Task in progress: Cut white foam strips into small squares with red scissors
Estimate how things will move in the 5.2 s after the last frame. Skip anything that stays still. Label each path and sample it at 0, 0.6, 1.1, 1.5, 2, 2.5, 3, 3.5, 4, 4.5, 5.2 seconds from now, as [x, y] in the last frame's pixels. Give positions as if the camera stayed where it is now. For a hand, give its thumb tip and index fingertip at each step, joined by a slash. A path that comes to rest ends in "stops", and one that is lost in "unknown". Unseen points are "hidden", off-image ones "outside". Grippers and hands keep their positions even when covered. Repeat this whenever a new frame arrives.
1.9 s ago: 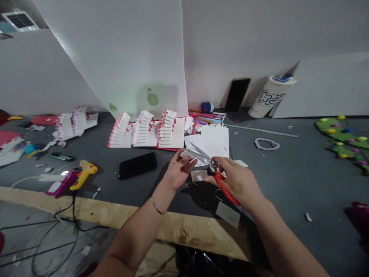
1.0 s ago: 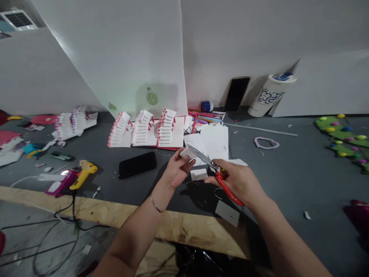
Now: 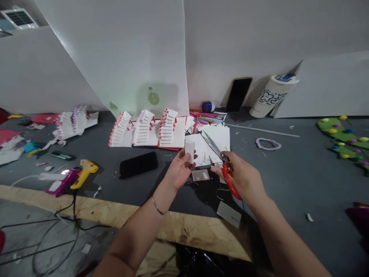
red and yellow handled scissors: [223, 161] [213, 164] [214, 166] [213, 166] [213, 166] [214, 164] [214, 166] [213, 166] [213, 166] [214, 168] [238, 153]
small white foam rectangle: [190, 152] [188, 148] [191, 150] [191, 151] [191, 152] [194, 156] [194, 157] [194, 157] [195, 157] [196, 157] [201, 160]
left hand: [191, 155]/[186, 151] [193, 156]/[185, 154] [198, 159]/[193, 154] [199, 159]/[193, 155] [199, 159]/[194, 154] [200, 161]/[196, 156] [201, 162]/[196, 158] [201, 161]/[196, 157] [201, 161]/[196, 158] [202, 161]/[197, 156] [199, 161]/[201, 159]
right hand: [214, 165]/[220, 157] [207, 172]/[212, 162] [207, 172]/[211, 162] [208, 173]/[211, 163] [207, 173]/[212, 165] [206, 175]/[212, 162] [206, 173]/[212, 164] [205, 173]/[212, 165] [205, 174]/[211, 165] [207, 173]/[211, 168] [235, 157]/[236, 147]

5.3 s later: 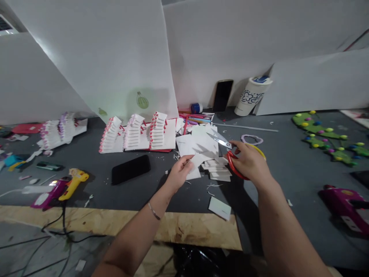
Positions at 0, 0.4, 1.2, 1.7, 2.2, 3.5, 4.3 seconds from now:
bunch of cut foam pieces: [218, 169] [218, 169] [218, 169] [218, 169] [218, 169] [215, 184] [212, 171]
left hand: [194, 164]/[194, 158] [198, 174]/[207, 170] [204, 176]/[209, 169] [201, 151]/[205, 151] [207, 164]/[212, 169] [210, 195]/[213, 173] [208, 179]/[212, 166]
right hand: [228, 154]/[228, 144] [227, 157]/[227, 149] [227, 155]/[226, 146] [232, 152]/[232, 145] [232, 152]/[235, 144] [223, 178]/[216, 168] [221, 165]/[215, 158]

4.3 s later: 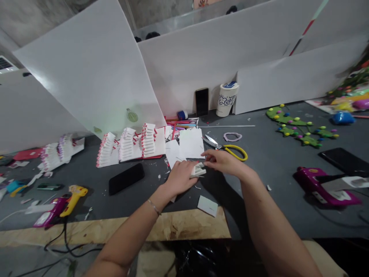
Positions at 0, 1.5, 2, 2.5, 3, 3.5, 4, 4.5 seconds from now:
bunch of cut foam pieces: [197, 170] [167, 163] [155, 171] [157, 169] [157, 169] [153, 171] stops
small white foam tile: hidden [176, 185] [176, 185] [166, 187] [148, 187] stops
small white foam tile: [170, 194] [170, 194] [170, 194] [170, 194] [143, 196] [133, 196] stops
left hand: [197, 178]/[199, 166] [173, 159]/[172, 156] [159, 163]/[159, 161] [158, 161]/[159, 160] [153, 158]/[160, 154] [146, 156]/[154, 161] [174, 181]/[175, 184] [175, 182]/[172, 192]
right hand: [205, 164]/[201, 159] [177, 168]/[172, 159] [177, 165]/[176, 166] [171, 182]/[165, 177] [157, 194]/[150, 190] [183, 179]/[179, 177] [177, 181]/[175, 180] [191, 182]/[191, 182]

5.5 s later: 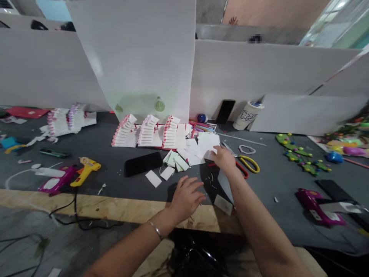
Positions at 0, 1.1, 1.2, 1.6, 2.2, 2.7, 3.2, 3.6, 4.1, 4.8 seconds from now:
large white foam sheet: [208, 145] [233, 133] [227, 142] [204, 170] [203, 171] [200, 171] [202, 172] [195, 162] [154, 162] [191, 184]
pale green foam card: [223, 205] [223, 205] [223, 205] [223, 205] [223, 205] [223, 205] [223, 205] [223, 205] [230, 171] [233, 172]
left hand: [203, 198]/[205, 198] [199, 190]/[202, 189] [195, 185]/[197, 178] [196, 179]/[194, 177] [196, 182]/[194, 181] [194, 182]/[192, 182] [195, 183]/[193, 184] [183, 174]/[184, 181] [145, 178]/[149, 189] [180, 190]/[177, 196]
right hand: [213, 153]/[213, 149] [237, 143]/[237, 142] [236, 150]/[232, 149] [214, 169]/[212, 166] [221, 163]/[218, 163] [209, 170]/[208, 173] [216, 160]/[219, 160] [217, 187]/[217, 181] [224, 171]/[221, 164] [207, 170]/[200, 160]

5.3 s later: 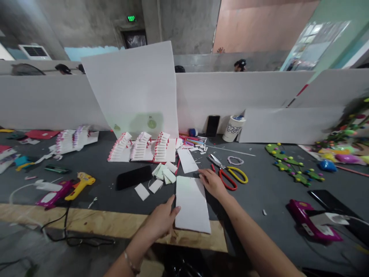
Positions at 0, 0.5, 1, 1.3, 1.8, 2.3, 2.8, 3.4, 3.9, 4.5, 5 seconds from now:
small white foam rectangle: hidden hidden hidden [181, 171] [189, 178] [191, 179] [188, 190] stops
small white foam rectangle: hidden hidden hidden hidden hidden hidden [170, 179] [195, 177] [198, 182] [198, 181] [194, 181]
left hand: [177, 207]/[175, 198] [195, 214]/[196, 197] [169, 176]/[173, 172] [178, 174]/[181, 170] [187, 176]/[190, 174] [163, 179]/[162, 181] [168, 184]/[171, 181] [189, 178]/[187, 179] [154, 173]/[156, 175] [77, 201]/[77, 197] [117, 180]/[119, 178]
right hand: [201, 175]/[196, 171] [199, 179]/[196, 177] [199, 181]/[197, 178] [199, 180]/[197, 177] [197, 181]/[193, 179] [200, 180]/[198, 178] [197, 187]/[192, 188] [200, 184]/[195, 174] [199, 185]/[197, 179] [198, 185]/[195, 180] [199, 182]/[194, 179]

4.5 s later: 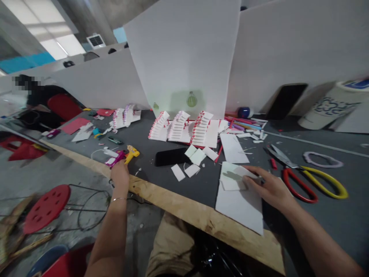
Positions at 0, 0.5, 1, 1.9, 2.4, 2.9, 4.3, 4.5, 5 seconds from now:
bunch of cut foam pieces: [198, 155] [198, 155] [200, 153] [204, 156] [203, 155] [208, 156] [207, 150] [206, 149] [201, 152]
small white foam rectangle: [243, 172] [239, 170] [240, 177] [237, 182] stops
left hand: [125, 165]/[126, 162] [154, 155]/[155, 153] [199, 159]/[194, 146] [196, 155]/[197, 145] [198, 153]/[196, 144] [202, 165]/[203, 157] [204, 155]/[205, 149] [204, 153]/[201, 149] [171, 165]/[181, 163]
right hand: [244, 177]/[240, 170] [246, 174]/[238, 168] [238, 185]/[233, 172] [236, 187]/[234, 179] stops

